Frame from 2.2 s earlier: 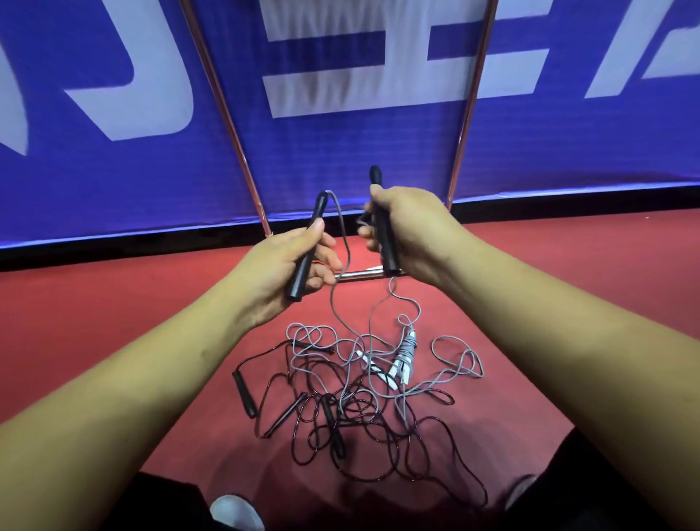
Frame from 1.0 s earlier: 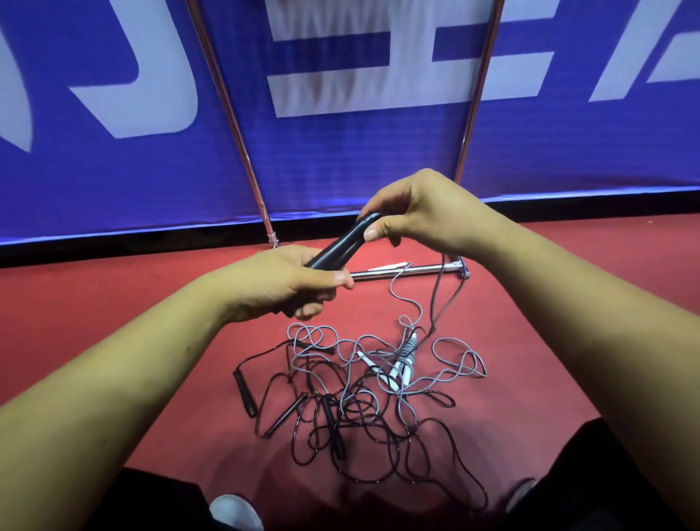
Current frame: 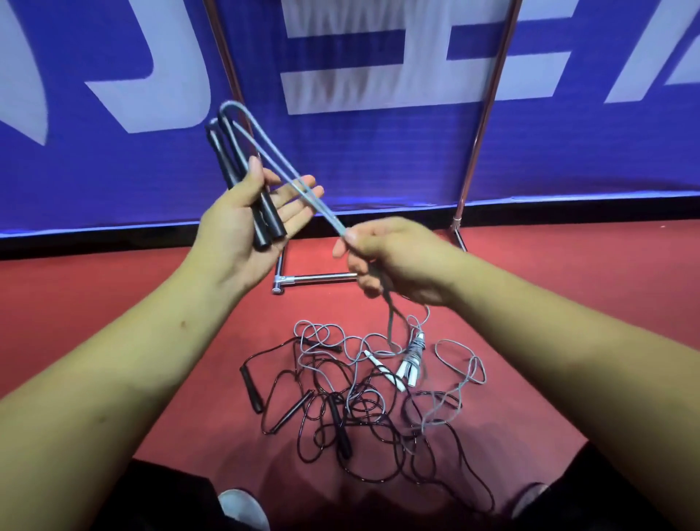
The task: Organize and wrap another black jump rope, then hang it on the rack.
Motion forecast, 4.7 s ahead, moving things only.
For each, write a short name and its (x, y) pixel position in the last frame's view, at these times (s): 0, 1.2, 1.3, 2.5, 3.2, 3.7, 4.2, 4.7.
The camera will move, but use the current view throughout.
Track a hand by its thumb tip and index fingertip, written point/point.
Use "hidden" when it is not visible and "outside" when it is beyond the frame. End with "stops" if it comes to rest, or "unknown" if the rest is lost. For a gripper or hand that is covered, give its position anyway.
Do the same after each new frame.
gray jump rope with black handles: (249, 184) (347, 256) (354, 270) (315, 269) (362, 295) (333, 241) (340, 289) (356, 300)
left hand: (261, 159)/(280, 179) (362, 233)/(363, 276) (369, 246)/(357, 287) (309, 282)/(303, 270) (365, 327)/(369, 314) (340, 265)/(341, 231) (339, 314)/(336, 289) (357, 321)/(355, 310)
right hand: (344, 237)/(338, 257) (384, 230)/(397, 229) (382, 232)/(399, 223) (312, 313)/(320, 337) (367, 277)/(388, 272) (349, 281)/(351, 276) (363, 262)/(370, 275) (374, 265)/(382, 269)

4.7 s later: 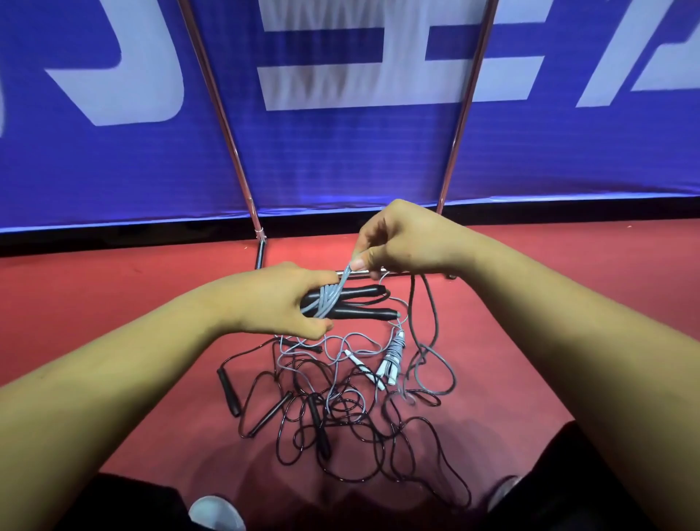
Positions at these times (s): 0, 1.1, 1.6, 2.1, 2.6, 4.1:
gray jump rope with black handles: (330, 301) (282, 236) (300, 291) (324, 263) (237, 214) (292, 230)
left hand: (332, 322)/(328, 311) (301, 261)/(283, 240) (296, 313)/(296, 291) (345, 293)/(357, 244) (259, 232)/(239, 212) (316, 245)/(293, 232)
right hand: (348, 265)/(357, 269) (323, 284)/(319, 299) (320, 270)/(325, 271) (356, 264)/(358, 267) (339, 295)/(330, 306) (346, 268)/(350, 286)

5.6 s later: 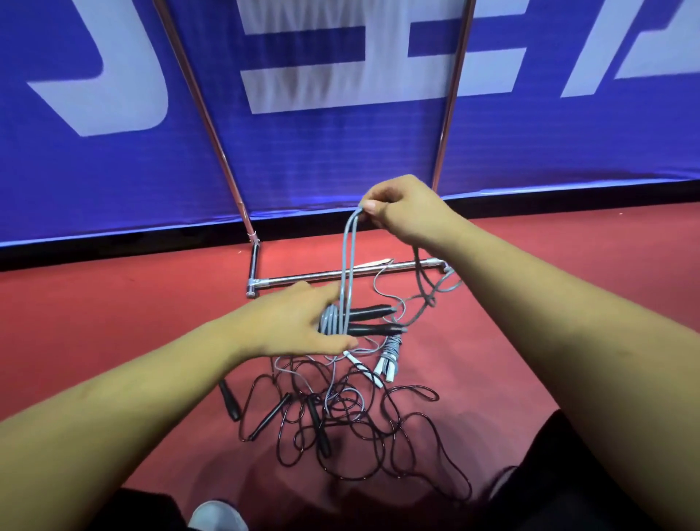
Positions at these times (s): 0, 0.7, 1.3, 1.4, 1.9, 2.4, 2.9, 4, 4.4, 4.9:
gray jump rope with black handles: (337, 320) (248, 233) (318, 292) (320, 289) (287, 237) (288, 277) (307, 274) (203, 223) (298, 313) (339, 291)
left hand: (357, 344)/(350, 316) (279, 247)/(254, 239) (349, 317)/(306, 306) (353, 310)/(310, 304) (318, 247)/(307, 238) (299, 295)/(298, 278) (340, 295)/(335, 286) (224, 235)/(212, 218) (315, 330)/(296, 310) (373, 312)/(361, 290)
right hand: (366, 203)/(363, 221) (322, 267)/(329, 287) (324, 243)/(334, 250) (326, 243)/(338, 248) (331, 273)/(334, 294) (309, 278)/(329, 286) (330, 244)/(374, 248) (316, 255)/(323, 281) (314, 228)/(318, 256) (382, 244)/(388, 262)

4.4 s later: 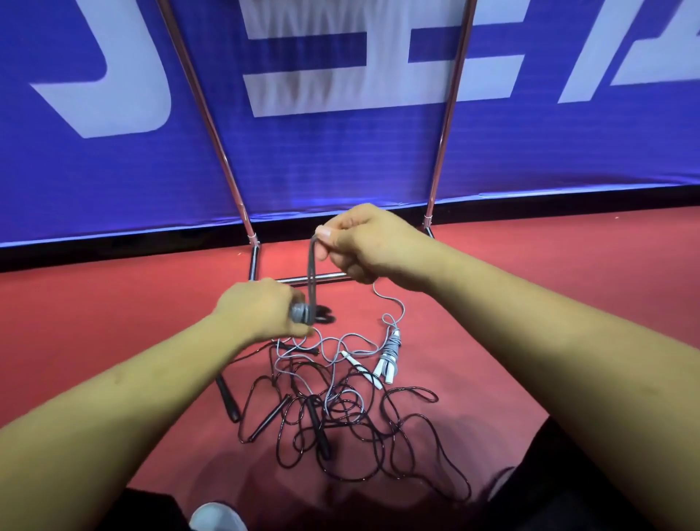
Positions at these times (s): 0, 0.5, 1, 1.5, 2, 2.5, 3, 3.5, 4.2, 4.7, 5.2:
gray jump rope with black handles: (302, 313) (342, 291) (257, 235) (316, 299) (314, 260) (296, 253) (340, 325) (322, 284) (300, 271) (303, 275) (290, 275)
left hand: (318, 330)/(299, 311) (377, 312)/(365, 291) (284, 241)/(277, 234) (333, 317)/(346, 296) (347, 263)/(334, 261) (322, 259)/(316, 249) (366, 344)/(370, 314) (356, 307)/(338, 291) (316, 215)/(317, 216) (311, 215)/(335, 225) (298, 211)/(334, 220)
right hand: (318, 230)/(323, 257) (384, 246)/(390, 264) (327, 270)/(335, 286) (329, 256)/(340, 266) (369, 248)/(361, 245) (335, 266)/(351, 280) (350, 304)/(371, 312) (337, 255)/(356, 266) (327, 202)/(342, 224) (334, 200)/(318, 195) (333, 191)/(321, 187)

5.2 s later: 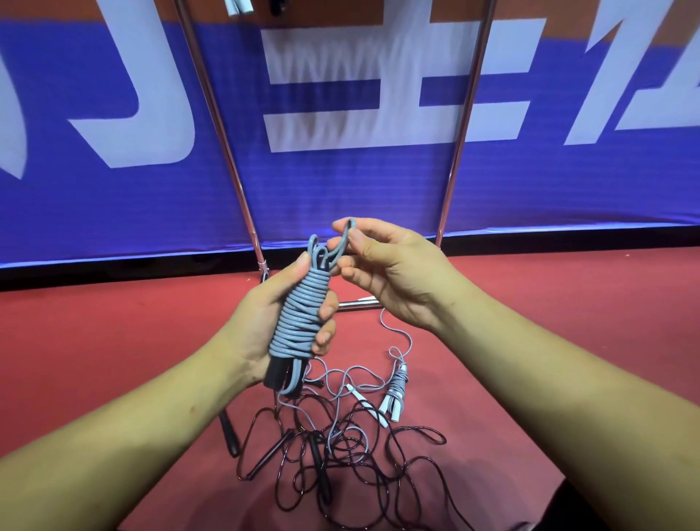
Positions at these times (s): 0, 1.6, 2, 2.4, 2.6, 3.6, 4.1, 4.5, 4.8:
gray jump rope with black handles: (301, 315) (307, 341) (305, 340) (300, 335) (295, 340) (315, 281) (342, 70) outside outside
right hand: (347, 235)/(334, 230) (349, 280)/(342, 260) (334, 267)/(337, 273) (333, 268)/(330, 269) (327, 265)/(333, 278) (358, 182)/(363, 182) outside outside outside

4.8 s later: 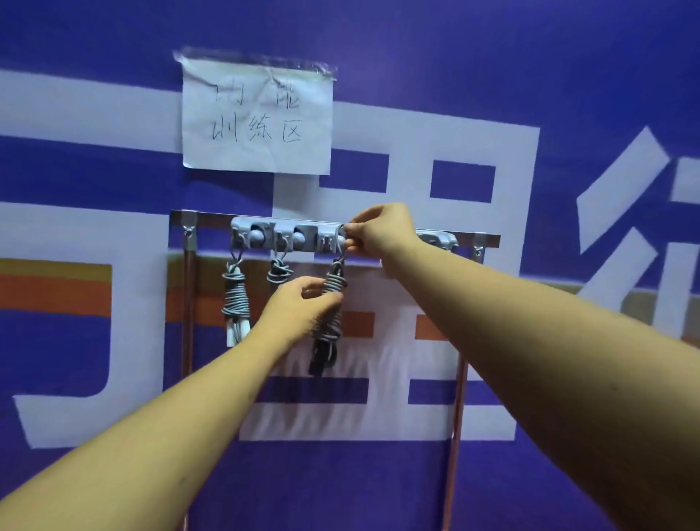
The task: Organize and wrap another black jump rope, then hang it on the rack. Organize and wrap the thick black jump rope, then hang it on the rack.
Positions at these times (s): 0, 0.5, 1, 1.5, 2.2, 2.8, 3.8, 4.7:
gray jump rope with black handles: (329, 317) (309, 306) (328, 303) hidden hidden hidden hidden hidden
left hand: (341, 297)/(336, 287) (317, 288)/(316, 286) (295, 349)/(299, 350) outside outside outside outside outside
right hand: (347, 232)/(353, 229) (339, 238)/(330, 239) (340, 327)/(337, 331) outside outside outside outside outside

